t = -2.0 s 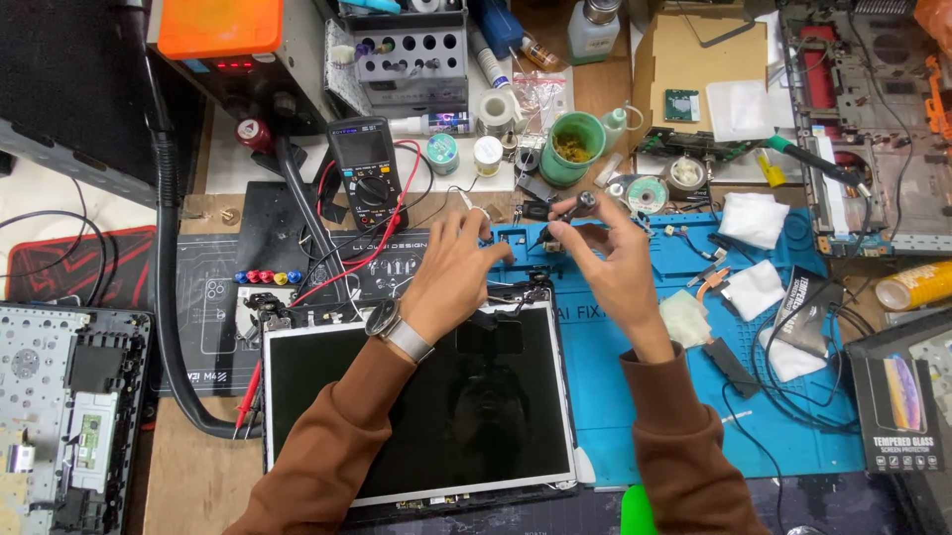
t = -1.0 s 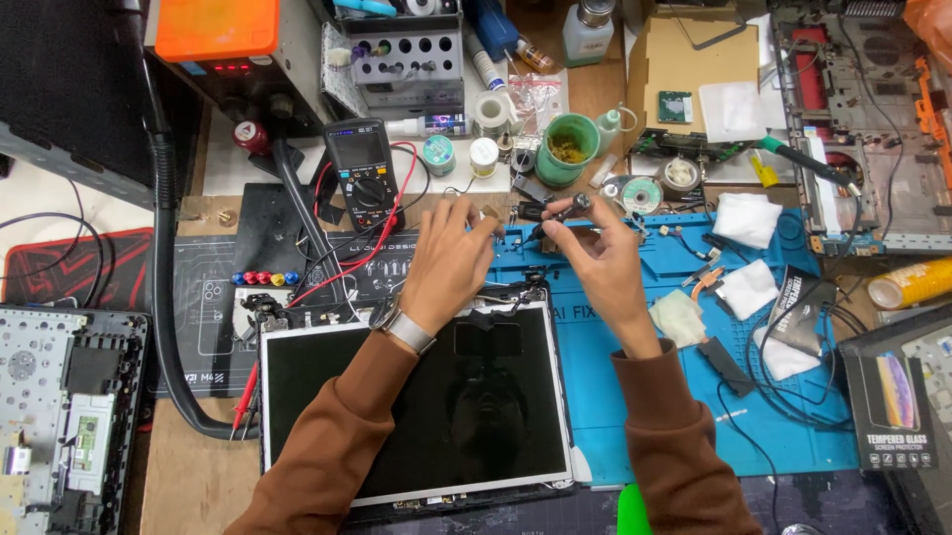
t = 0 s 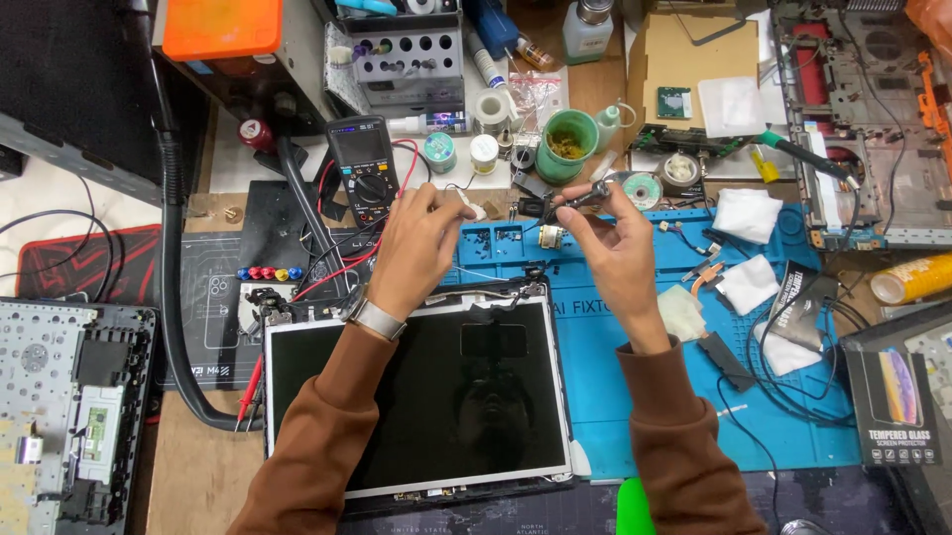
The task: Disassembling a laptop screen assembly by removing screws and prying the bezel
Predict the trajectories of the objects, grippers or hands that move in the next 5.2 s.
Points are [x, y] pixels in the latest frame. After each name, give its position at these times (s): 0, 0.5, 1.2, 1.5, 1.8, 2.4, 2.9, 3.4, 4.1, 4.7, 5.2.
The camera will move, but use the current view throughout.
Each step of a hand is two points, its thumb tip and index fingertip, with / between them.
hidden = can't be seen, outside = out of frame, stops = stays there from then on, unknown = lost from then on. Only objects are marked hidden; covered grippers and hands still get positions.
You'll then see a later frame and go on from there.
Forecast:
black precision screwdriver: [571, 204] [562, 208] [555, 214] [580, 201] [579, 202] [578, 202] [579, 203] [575, 204] [574, 204] [579, 200] [581, 199]
left hand: [458, 221]/[470, 222] [447, 243]/[461, 237] [453, 250]/[468, 246] [458, 247]/[471, 249] [461, 246]/[472, 251] [467, 250]/[473, 249] [468, 247]/[477, 238] [453, 242]/[466, 237] [451, 241]/[463, 236] [459, 231]/[460, 235] [457, 234]/[460, 236]
right hand: [560, 210]/[561, 192] [550, 215]/[551, 196] [538, 223]/[541, 205] [563, 208]/[568, 190] [564, 211]/[567, 192] [562, 211]/[564, 193] [563, 211]/[566, 194] [559, 213]/[562, 194] [560, 211]/[563, 195] [563, 208]/[565, 191] [566, 207]/[569, 188]

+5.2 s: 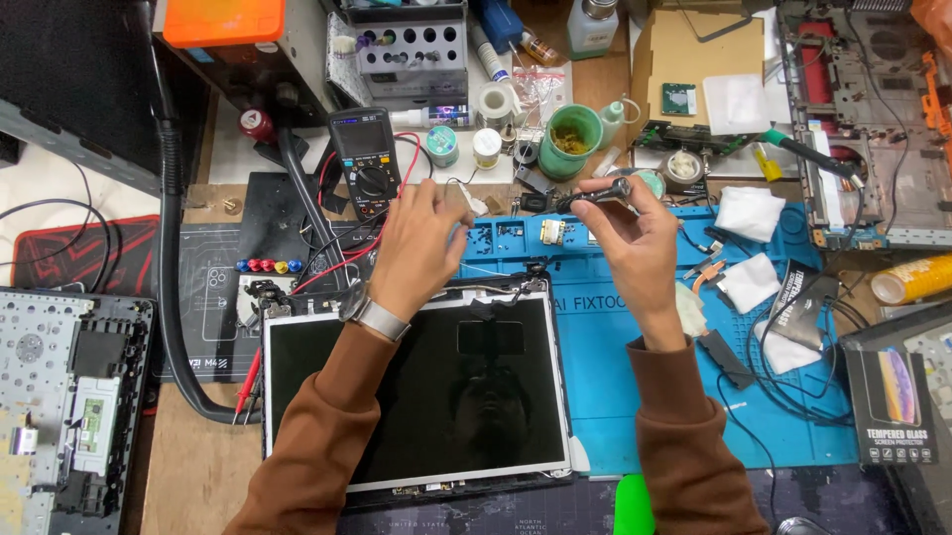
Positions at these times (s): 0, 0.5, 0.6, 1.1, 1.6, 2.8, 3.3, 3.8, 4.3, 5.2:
black precision screwdriver: [588, 195] [657, 182] [669, 182] [679, 185] [691, 198] [576, 270] [562, 274] [566, 335] [581, 355] [699, 429]
laptop screen assembly: [416, 395] [416, 395] [416, 395] [416, 395] [416, 395] [416, 395] [416, 395] [415, 401] [420, 415] [524, 482]
gray triangular pry pick: [580, 456] [580, 456] [580, 456] [580, 456] [580, 456] [580, 456] [580, 456] [580, 456] [592, 478] outside
left hand: [460, 229]/[464, 231] [469, 239]/[469, 236] [474, 239]/[470, 234] [468, 247]/[476, 242] [479, 250]/[492, 257] [508, 253]/[504, 248] [501, 287]/[475, 225] [288, 400]/[256, 378] [282, 413]/[258, 385] [366, 480]/[367, 442]
right hand: [572, 202]/[575, 184] [646, 184]/[654, 165] [663, 181]/[669, 162] [666, 183]/[666, 164] [689, 182]/[684, 183] [567, 282]/[556, 251] [565, 275]/[540, 261] [571, 336]/[557, 345] [582, 345]/[563, 353] [700, 424]/[679, 410]

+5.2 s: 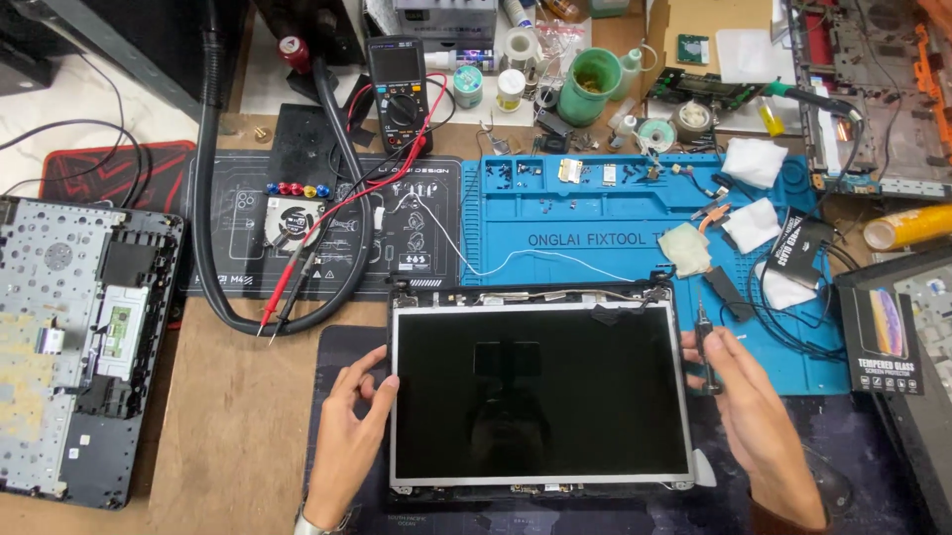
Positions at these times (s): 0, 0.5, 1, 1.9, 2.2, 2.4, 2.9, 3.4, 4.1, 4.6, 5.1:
black precision screwdriver: [705, 345] [705, 315] [652, 262] [573, 261] [573, 256] [572, 264] [589, 278] [615, 315] [655, 341] [628, 367] [625, 379]
laptop screen assembly: [538, 394] [536, 373] [472, 314] [413, 306] [419, 303] [420, 306] [425, 311] stops
gray triangular pry pick: [704, 470] [701, 445] [635, 387] [571, 384] [568, 376] stops
left hand: [392, 379]/[390, 352] [380, 365]/[383, 332] [297, 309]/[312, 268] [273, 280]/[267, 258] [299, 274]/[273, 253] [312, 285]/[283, 246] [461, 314]/[456, 261] [577, 373]/[590, 345] [561, 405]/[551, 393] [541, 399]/[548, 397] [543, 404]/[540, 407]
right hand: [708, 337]/[686, 331] [708, 312]/[690, 313] [657, 251]/[636, 255] [575, 252]/[558, 262] [575, 242]/[554, 252] [574, 257]/[551, 266] [593, 277]/[570, 279] [622, 318]/[597, 322] [651, 350]/[640, 338] [622, 376]/[615, 359] [612, 391]/[612, 371]

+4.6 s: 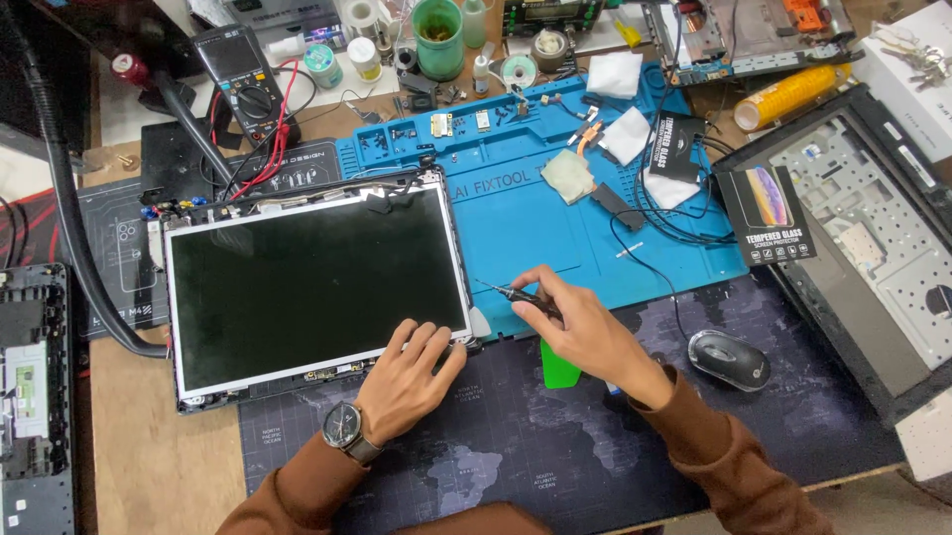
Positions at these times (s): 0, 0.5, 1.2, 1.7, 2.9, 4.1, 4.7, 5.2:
black precision screwdriver: [524, 299] [524, 310] [534, 316] [445, 378] [377, 404] [510, 313] stops
laptop screen assembly: [318, 291] [318, 292] [302, 287] [266, 299] [252, 316] [303, 291] stops
gray triangular pry pick: [479, 322] [479, 322] [459, 336] [371, 395] [382, 409] [471, 329] stops
left hand: [450, 350]/[457, 347] [452, 355]/[451, 358] [436, 386]/[428, 377] [345, 442]/[322, 435] [345, 456]/[336, 434] [444, 366]/[454, 346] [446, 353]/[455, 343] [453, 358]/[455, 342]
right hand: [517, 308]/[513, 295] [513, 325]/[513, 307] [533, 342]/[526, 305] [458, 404]/[453, 348] [414, 521]/[376, 381] [515, 328]/[508, 307] [509, 328]/[509, 316] [509, 336]/[509, 317]

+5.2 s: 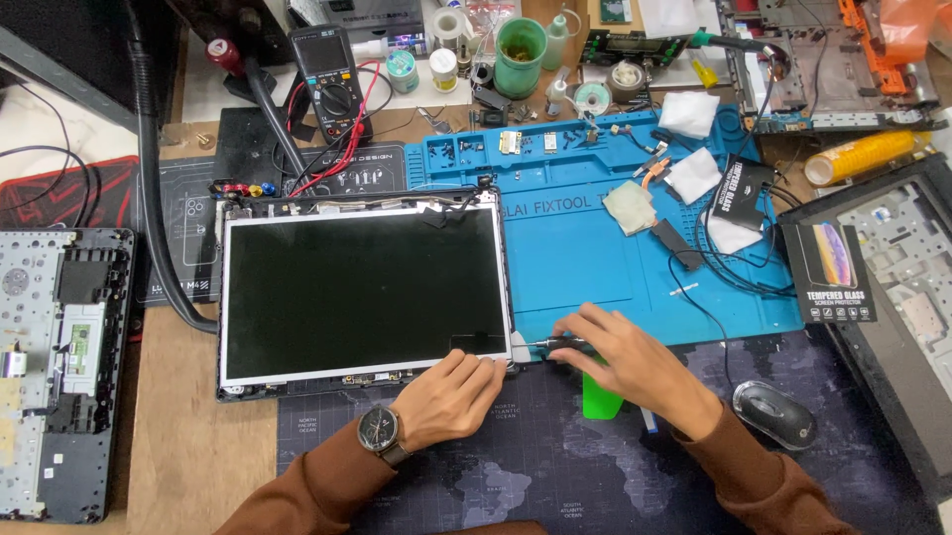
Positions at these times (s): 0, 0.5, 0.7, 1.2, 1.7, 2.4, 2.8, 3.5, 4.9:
black precision screwdriver: [562, 343] [564, 344] [560, 343] [560, 344] [560, 345] [560, 346] [589, 307] [608, 263] [608, 263]
gray triangular pry pick: [521, 348] [521, 348] [521, 348] [521, 348] [521, 348] [521, 348] [521, 348] [520, 349] [557, 319]
left hand: [499, 376]/[503, 360] [503, 374]/[505, 366] [502, 373]/[504, 365] [502, 373]/[504, 365] [503, 372]/[503, 366] [504, 372]/[504, 366] [481, 371]/[497, 360] [507, 414]/[505, 421] [502, 339]/[517, 326]
right hand: [556, 361]/[556, 341] [555, 360]/[556, 340] [556, 355]/[552, 340] [553, 355]/[558, 349] [555, 351]/[557, 347] [553, 358]/[556, 349] [577, 320]/[589, 301] [520, 352]/[514, 331] [564, 323]/[561, 309]

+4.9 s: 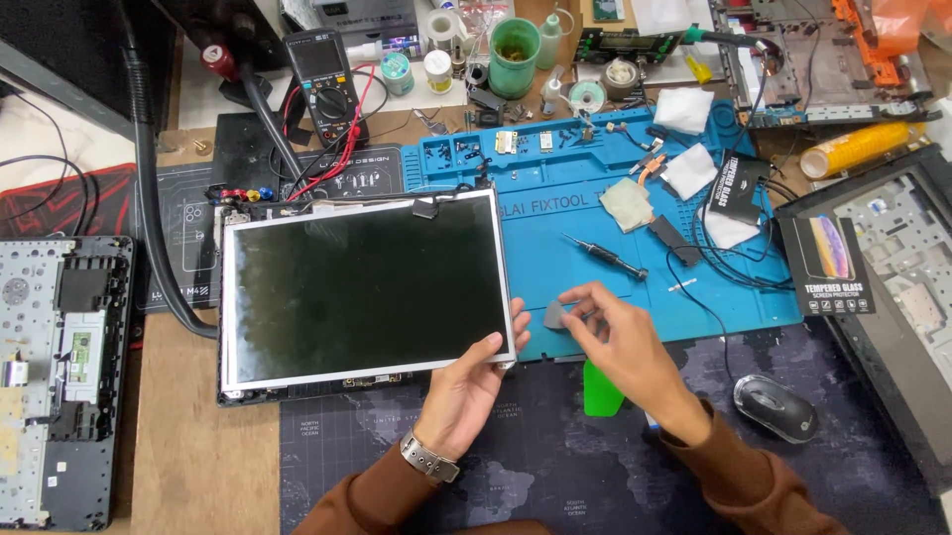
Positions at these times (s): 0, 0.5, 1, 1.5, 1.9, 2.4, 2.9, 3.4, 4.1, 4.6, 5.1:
black precision screwdriver: [605, 257] [600, 255] [584, 307] [564, 341] stops
right hand: [562, 319]/[558, 305] [595, 273]/[600, 246] [585, 324]/[577, 307] [565, 356]/[558, 336] [564, 357]/[557, 339] [566, 350]/[556, 340] [564, 362]/[554, 342] [568, 351]/[553, 345] [565, 354]/[571, 349] [558, 338]/[564, 364] [548, 369]/[553, 335]

